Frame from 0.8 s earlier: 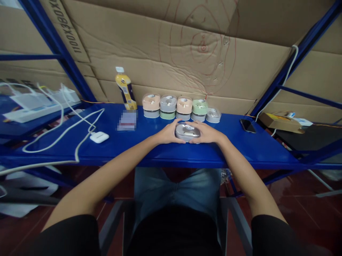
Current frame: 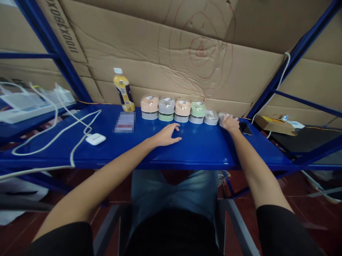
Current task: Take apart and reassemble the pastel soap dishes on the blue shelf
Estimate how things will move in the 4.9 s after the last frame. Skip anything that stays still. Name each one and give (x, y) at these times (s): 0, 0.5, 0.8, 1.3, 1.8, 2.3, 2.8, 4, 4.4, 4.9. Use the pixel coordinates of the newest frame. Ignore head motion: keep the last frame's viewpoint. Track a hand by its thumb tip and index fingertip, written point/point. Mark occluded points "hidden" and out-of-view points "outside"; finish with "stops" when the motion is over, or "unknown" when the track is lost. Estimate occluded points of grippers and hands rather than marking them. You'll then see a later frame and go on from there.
gray soap dish: (211, 117) (210, 118) (212, 129) (180, 133) (184, 134) (180, 128) (182, 132) (212, 127) (209, 118) (212, 118)
left hand: (182, 139)/(181, 127) (181, 139)/(181, 128) (181, 139)/(182, 128) (182, 147)/(182, 123) (183, 141)/(184, 134) (176, 131)/(175, 123) (183, 143)/(180, 118) (181, 139)/(179, 124) stops
right hand: (224, 115)/(230, 118) (208, 125)/(208, 115) (206, 125)/(216, 121) (177, 144)/(176, 124) (197, 117)/(198, 114) (193, 122)/(195, 115) (179, 142)/(176, 122) (211, 130)/(221, 127) (210, 116)/(213, 113) (193, 111)/(204, 107)

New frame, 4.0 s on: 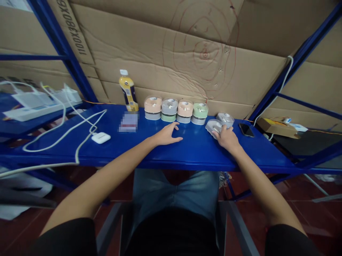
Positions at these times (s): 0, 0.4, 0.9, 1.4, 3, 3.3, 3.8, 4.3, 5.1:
gray soap dish: (214, 128) (212, 119) (214, 119) stops
green soap dish: (200, 110) (200, 110) (199, 109) (185, 118) (178, 124) (181, 128) (186, 132) (185, 133) (228, 112)
left hand: (183, 139)/(181, 125) (182, 139)/(181, 127) (183, 139)/(181, 128) (181, 131)/(180, 118) (175, 128)/(173, 126) (179, 133)/(177, 123) (184, 144)/(183, 119) (184, 144)/(184, 124) (182, 136)/(180, 122)
right hand: (212, 131)/(223, 129) (212, 118)/(215, 115) (195, 113)/(206, 108) (192, 122)/(190, 112) (198, 126)/(199, 118) (196, 128)/(197, 116) (183, 140)/(180, 124) (187, 145)/(181, 125) (222, 115)/(236, 109)

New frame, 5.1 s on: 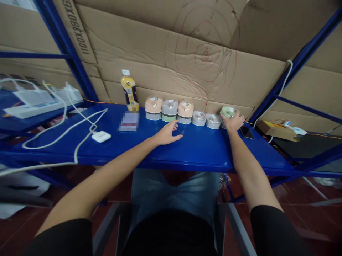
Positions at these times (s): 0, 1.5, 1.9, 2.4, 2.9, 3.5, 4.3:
gray soap dish: (199, 118) (200, 129) (182, 131) (184, 132) (185, 133) (182, 131) (182, 130)
right hand: (222, 116)/(237, 111) (192, 128)/(202, 120) (180, 142)/(178, 123) (182, 141)/(182, 124) (188, 133)/(189, 119) (197, 134)/(202, 124) (183, 143)/(182, 131)

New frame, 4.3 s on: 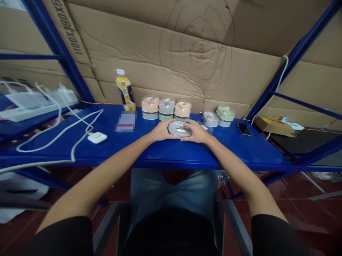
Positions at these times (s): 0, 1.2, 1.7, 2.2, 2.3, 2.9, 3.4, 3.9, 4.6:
gray soap dish: (180, 129) (178, 129) (180, 129) (180, 129) (180, 129) (182, 131) (200, 124) (197, 116) (197, 116)
left hand: (180, 139)/(178, 121) (176, 137)/(173, 120) (179, 139)/(177, 121) (178, 139)/(176, 121) (178, 139)/(176, 121) (180, 141)/(178, 121) (179, 135)/(178, 125) (179, 132)/(178, 123) (190, 110)/(182, 100)
right hand: (180, 142)/(179, 129) (196, 123)/(201, 116) (179, 142)/(180, 125) (197, 132)/(202, 122) (195, 127)/(200, 117) (181, 137)/(180, 123) (197, 124)/(208, 119) (190, 132)/(192, 127) (191, 130)/(193, 128)

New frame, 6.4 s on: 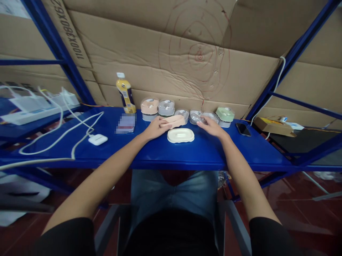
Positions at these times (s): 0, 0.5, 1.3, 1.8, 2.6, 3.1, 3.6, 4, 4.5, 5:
peach soap dish: (174, 124) (182, 131) (183, 132) (212, 108) (211, 112) stops
gray soap dish: (166, 107) (166, 107) (166, 107) (166, 106) (169, 105) (181, 125) (179, 130) (182, 133) (178, 125) (172, 125)
left hand: (171, 126)/(171, 126) (181, 140)/(179, 123) (180, 142)/(180, 121) (174, 119)/(172, 109) (175, 110)/(164, 100) (179, 133)/(177, 118) (180, 143)/(180, 121) (179, 140)/(182, 128) (173, 128)/(174, 127) (170, 130)/(167, 128)
right hand: (195, 123)/(197, 118) (184, 138)/(182, 123) (184, 144)/(180, 125) (207, 113)/(218, 107) (209, 115)/(217, 111) (208, 115)/(211, 118) (176, 144)/(176, 123) (191, 126)/(193, 119) (197, 129)/(200, 122) (198, 134)/(200, 125)

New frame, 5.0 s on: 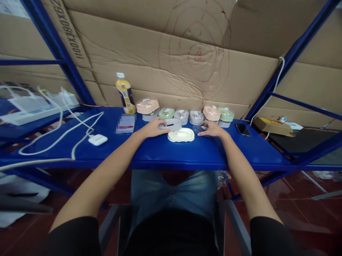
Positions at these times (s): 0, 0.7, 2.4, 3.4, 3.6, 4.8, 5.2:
gray soap dish: (172, 125) (184, 132) (196, 109) stops
peach soap dish: (148, 106) (148, 106) hidden (184, 133) (184, 135) (182, 131) (186, 132)
left hand: (170, 131)/(167, 128) (184, 144)/(183, 119) unknown
right hand: (198, 134)/(200, 125) (182, 142)/(177, 126) (192, 113)/(202, 106) (181, 138)/(180, 119) (192, 131)/(192, 122) (190, 131)/(189, 115) (180, 142)/(176, 125)

